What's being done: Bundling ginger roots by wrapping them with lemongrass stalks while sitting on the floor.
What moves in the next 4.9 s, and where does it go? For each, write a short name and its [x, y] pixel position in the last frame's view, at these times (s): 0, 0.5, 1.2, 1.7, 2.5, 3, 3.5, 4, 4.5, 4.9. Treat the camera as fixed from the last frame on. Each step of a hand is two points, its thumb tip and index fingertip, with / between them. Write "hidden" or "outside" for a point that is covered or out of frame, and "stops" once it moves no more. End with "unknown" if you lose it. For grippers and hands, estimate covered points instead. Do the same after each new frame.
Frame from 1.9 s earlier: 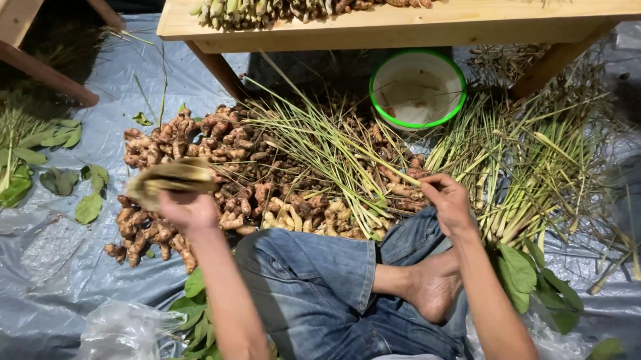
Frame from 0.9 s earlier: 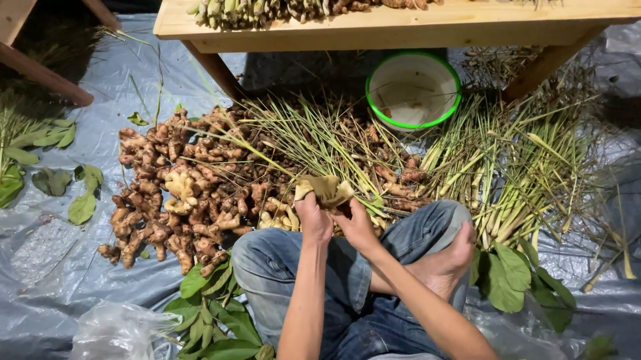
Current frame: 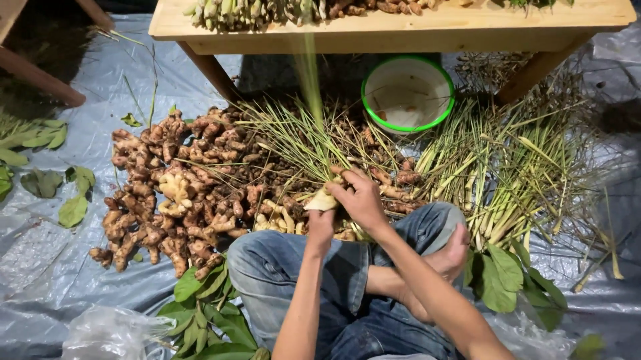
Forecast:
yellowish-brown cloth: [324, 198] [325, 200] [318, 178] [298, 176] [251, 165] [206, 176] [274, 154] [300, 176] [301, 177] [293, 174]
lemongrass stalk: [316, 110] [363, 111] [299, 130] [294, 160] [308, 184] [432, 56] outside outside outside hidden
left hand: [337, 205]/[336, 188] [335, 209]/[339, 194] [336, 181]/[330, 169] [314, 167]/[313, 160] [254, 161]/[241, 150] [209, 172]/[205, 160] [255, 152]/[263, 137] [284, 177]/[296, 169] [283, 179]/[295, 171] [276, 171]/[285, 165]
right hand: [326, 185]/[330, 177] [343, 164]/[340, 172] [344, 190]/[342, 193] [356, 208]/[349, 204] [398, 206]/[392, 199] [492, 130]/[487, 123] outside outside outside [370, 53]/[364, 41]

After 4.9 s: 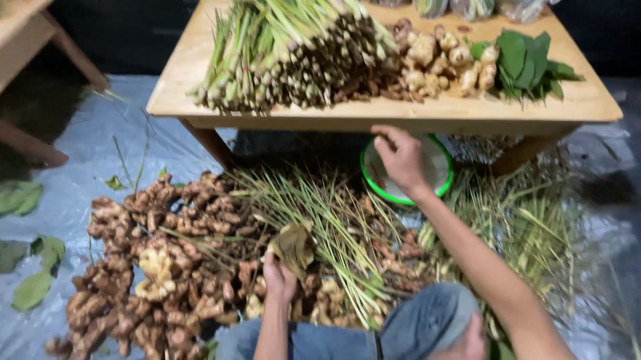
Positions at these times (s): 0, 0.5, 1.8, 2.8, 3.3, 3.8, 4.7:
yellowish-brown cloth: [292, 247] [291, 258] [331, 271] [317, 262] [351, 286] [345, 284] [351, 275]
lemongrass stalk: hidden hidden [302, 238] [307, 253] [317, 242] [353, 185] [389, 202]
left hand: [274, 245]/[283, 236] [273, 255]/[284, 249] [333, 268]/[330, 260] [320, 261]/[318, 259] [356, 283]/[355, 277] [355, 297]/[357, 283] [357, 290]/[366, 290]
right hand: [379, 142]/[372, 130] [367, 262]/[366, 261] [353, 304]/[348, 303] [361, 313]/[356, 314] [361, 295]/[365, 306] [357, 282]/[362, 280] [382, 272]/[381, 283]

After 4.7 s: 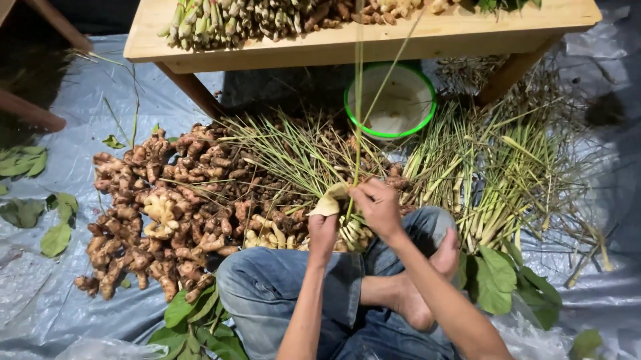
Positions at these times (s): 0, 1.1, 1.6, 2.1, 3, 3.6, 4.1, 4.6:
yellowish-brown cloth: [330, 200] [323, 196] [301, 191] [298, 186] [288, 210] stops
lemongrass stalk: [359, 125] [296, 159] [286, 167] [333, 53] outside hidden hidden hidden
left hand: [335, 213]/[343, 212] [336, 203]/[331, 194] [321, 183]/[318, 173] [303, 184]/[304, 174] [288, 210]/[296, 210] [253, 205]/[266, 198] [264, 196]/[271, 197] [267, 199]/[271, 201]
right hand: [351, 187]/[350, 197] [339, 213]/[347, 218] [344, 219]/[339, 213] [353, 135]/[353, 137] outside [340, 137]/[341, 136] [365, 218]/[367, 218] [365, 220]/[366, 213]

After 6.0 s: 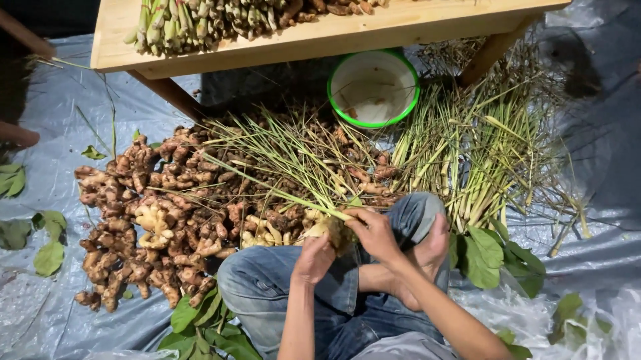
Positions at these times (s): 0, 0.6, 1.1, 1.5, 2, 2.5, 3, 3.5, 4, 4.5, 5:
yellowish-brown cloth: [330, 229] [332, 210] [324, 209] [314, 206] [300, 208] [273, 203] [246, 195] [226, 203] [215, 217] [342, 196] [346, 204]
lemongrass stalk: [285, 195] [308, 170] [304, 175] [302, 178] [277, 188] [274, 207] [280, 220] [312, 220] [375, 154] [304, 161] [293, 159]
left hand: [328, 226]/[333, 220] [328, 222]/[334, 210] [316, 212]/[323, 204] [310, 199]/[313, 192] [278, 192]/[285, 189] [247, 190]/[260, 193] [204, 200]/[225, 181] [162, 208]/[192, 186] [183, 209]/[192, 198] [316, 195]/[335, 193] [330, 216]/[339, 201]
right hand: [347, 219]/[344, 211] [339, 217]/[341, 214] [398, 222]/[413, 208] [335, 233]/[334, 230] [332, 244]/[332, 240] [342, 251]/[338, 245] [365, 254]/[362, 249] [407, 221]/[401, 215] [469, 202]/[468, 195] [339, 232]/[344, 224] [343, 222]/[364, 195]

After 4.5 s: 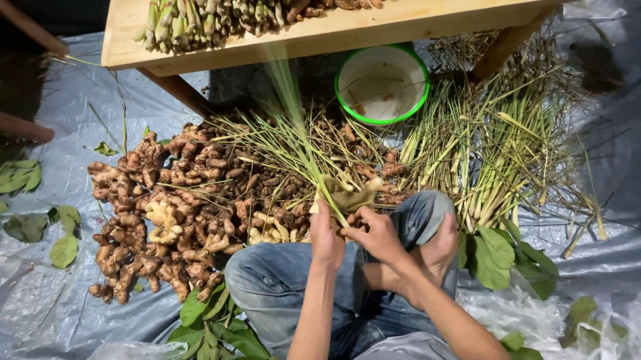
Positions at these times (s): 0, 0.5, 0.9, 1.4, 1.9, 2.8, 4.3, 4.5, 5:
yellowish-brown cloth: [346, 194] [350, 202] [330, 208] [330, 213] [277, 214] [285, 230] [283, 221] [313, 225] [288, 217]
lemongrass stalk: [309, 158] [298, 156] [314, 147] [381, 131] outside outside hidden hidden hidden
lemongrass stalk: hidden hidden hidden hidden hidden hidden [295, 179] [280, 171] [259, 194]
left hand: [320, 192]/[339, 191] [335, 213]/[344, 198] [336, 217]/[347, 219] [338, 220]/[337, 212] [280, 217]/[286, 214] [288, 229]/[289, 228] [289, 237]/[283, 219] [309, 233]/[305, 222] [294, 216]/[287, 212]
right hand: [343, 230]/[348, 222] [348, 220]/[369, 193] [345, 219]/[346, 197] [346, 217]/[342, 200] [351, 69]/[351, 39] outside [341, 219]/[334, 212] [333, 220]/[325, 212] [327, 240]/[324, 234]

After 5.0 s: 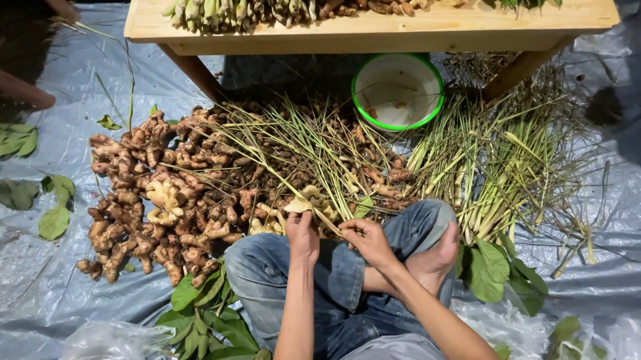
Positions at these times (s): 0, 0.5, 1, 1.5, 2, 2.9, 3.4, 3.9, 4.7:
yellowish-brown cloth: [306, 206] [321, 210] [313, 207] [333, 201] [283, 198] [294, 210] [294, 212] [288, 216] [324, 199]
lemongrass stalk: [280, 180] [287, 171] [282, 189] [351, 140] [474, 131] [407, 157] [471, 106] [475, 99] [378, 128]
left hand: [311, 206]/[305, 201] [325, 215]/[323, 212] [307, 204]/[305, 199] [339, 209]/[342, 200] [275, 203]/[267, 196] [285, 217]/[291, 209] [291, 217]/[293, 208] [285, 216]/[289, 206] [327, 214]/[334, 200]
right hand: [343, 232]/[339, 226] [341, 230]/[337, 225] [347, 225]/[339, 225] [339, 197]/[341, 183] [423, 118]/[417, 119] [393, 124]/[395, 121] [426, 99]/[424, 101] [429, 109]/[424, 120] [358, 136]/[364, 149]

